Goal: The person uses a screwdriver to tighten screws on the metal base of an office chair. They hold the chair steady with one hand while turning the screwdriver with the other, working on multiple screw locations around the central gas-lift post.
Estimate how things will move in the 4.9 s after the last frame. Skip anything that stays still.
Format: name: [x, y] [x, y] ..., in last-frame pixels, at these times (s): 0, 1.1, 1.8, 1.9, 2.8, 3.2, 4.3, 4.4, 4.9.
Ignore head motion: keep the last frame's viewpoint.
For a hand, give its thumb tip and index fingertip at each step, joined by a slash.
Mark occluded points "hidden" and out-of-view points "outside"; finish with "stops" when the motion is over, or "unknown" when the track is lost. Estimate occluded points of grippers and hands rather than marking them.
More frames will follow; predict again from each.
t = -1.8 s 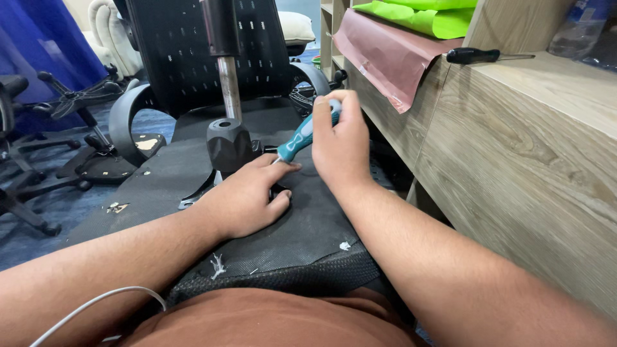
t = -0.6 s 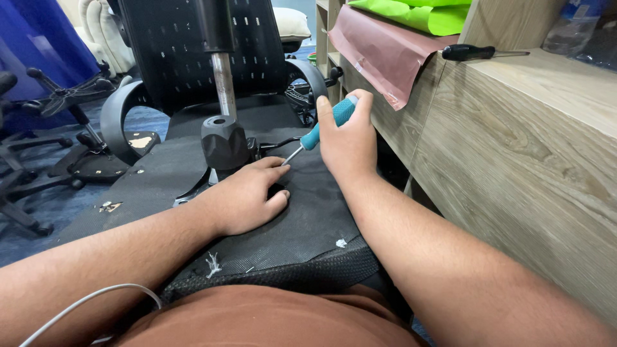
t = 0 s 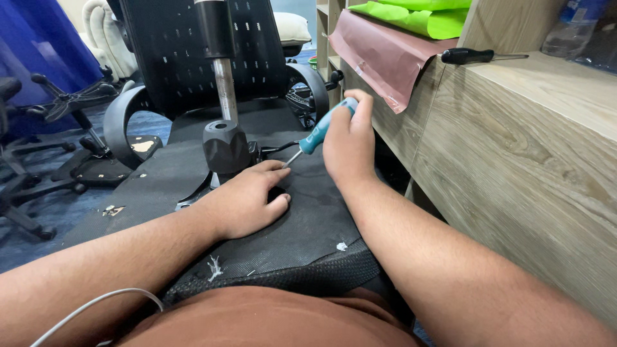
right hand: [340, 102]/[346, 89] [323, 111]/[343, 106] [331, 105]/[346, 101] [325, 108]/[344, 101] [334, 108]/[347, 86] [319, 112]/[344, 97] [330, 108]/[346, 102] [325, 111]/[347, 102] [326, 109]/[342, 92]

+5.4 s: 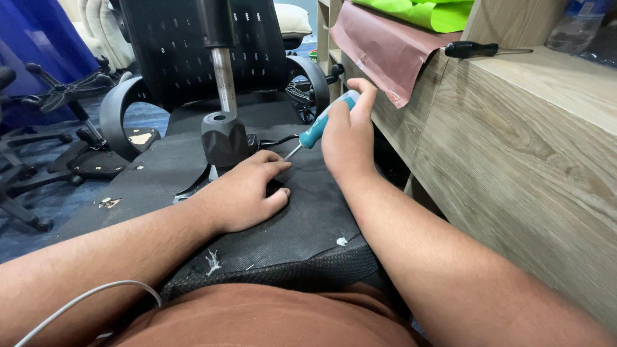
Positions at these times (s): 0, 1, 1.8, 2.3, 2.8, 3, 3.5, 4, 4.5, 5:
right hand: [337, 96]/[349, 76] [333, 96]/[342, 97] [334, 99]/[352, 101] [330, 97]/[348, 98] [327, 91]/[340, 101] [331, 95]/[337, 85] [329, 96]/[336, 84] [322, 93]/[341, 98] [328, 97]/[341, 91] [340, 98]/[344, 87]

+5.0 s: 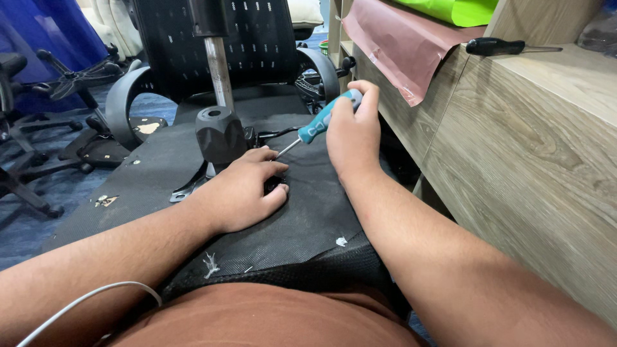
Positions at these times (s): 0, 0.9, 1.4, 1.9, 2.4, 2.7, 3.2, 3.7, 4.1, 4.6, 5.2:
right hand: [343, 98]/[347, 86] [332, 91]/[346, 102] [334, 88]/[346, 101] [335, 94]/[348, 100] [331, 88]/[343, 96] [341, 95]/[341, 87] [331, 95]/[340, 99] [335, 91]/[343, 106] [333, 95]/[343, 106] [336, 94]/[345, 104] [342, 100]/[345, 95]

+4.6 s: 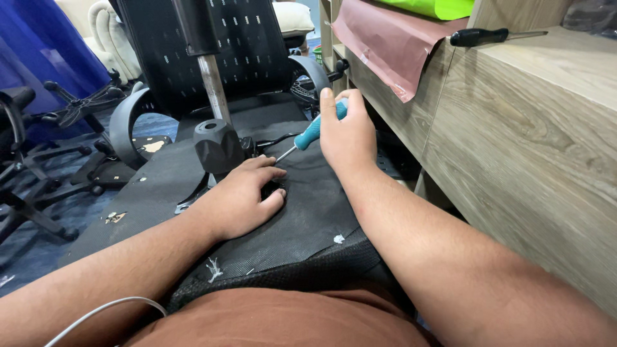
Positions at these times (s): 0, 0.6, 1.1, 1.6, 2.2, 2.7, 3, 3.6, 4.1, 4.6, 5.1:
right hand: [326, 97]/[337, 106] [332, 103]/[336, 98] [333, 101]/[337, 88] [336, 106]/[334, 107] [324, 98]/[335, 111] [319, 104]/[330, 95] [316, 101]/[332, 105] [322, 105]/[332, 95] [324, 100]/[333, 114] [323, 106]/[338, 111] [330, 103]/[343, 108]

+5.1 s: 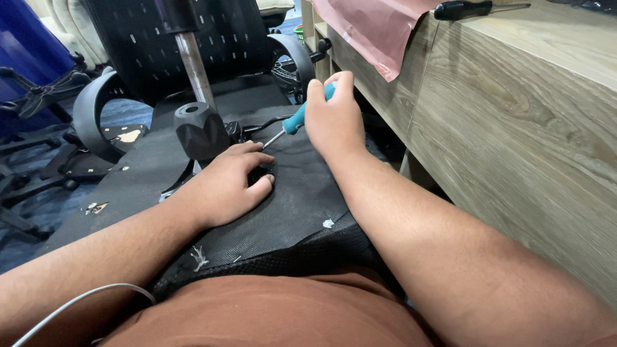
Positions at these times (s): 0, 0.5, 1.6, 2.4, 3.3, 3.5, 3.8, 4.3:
right hand: [314, 81]/[328, 86] [312, 83]/[322, 78] [305, 76]/[320, 85] [313, 80]/[325, 91] [309, 81]/[323, 88] [314, 80]/[318, 74] [311, 83]/[321, 83] [313, 77]/[320, 81]

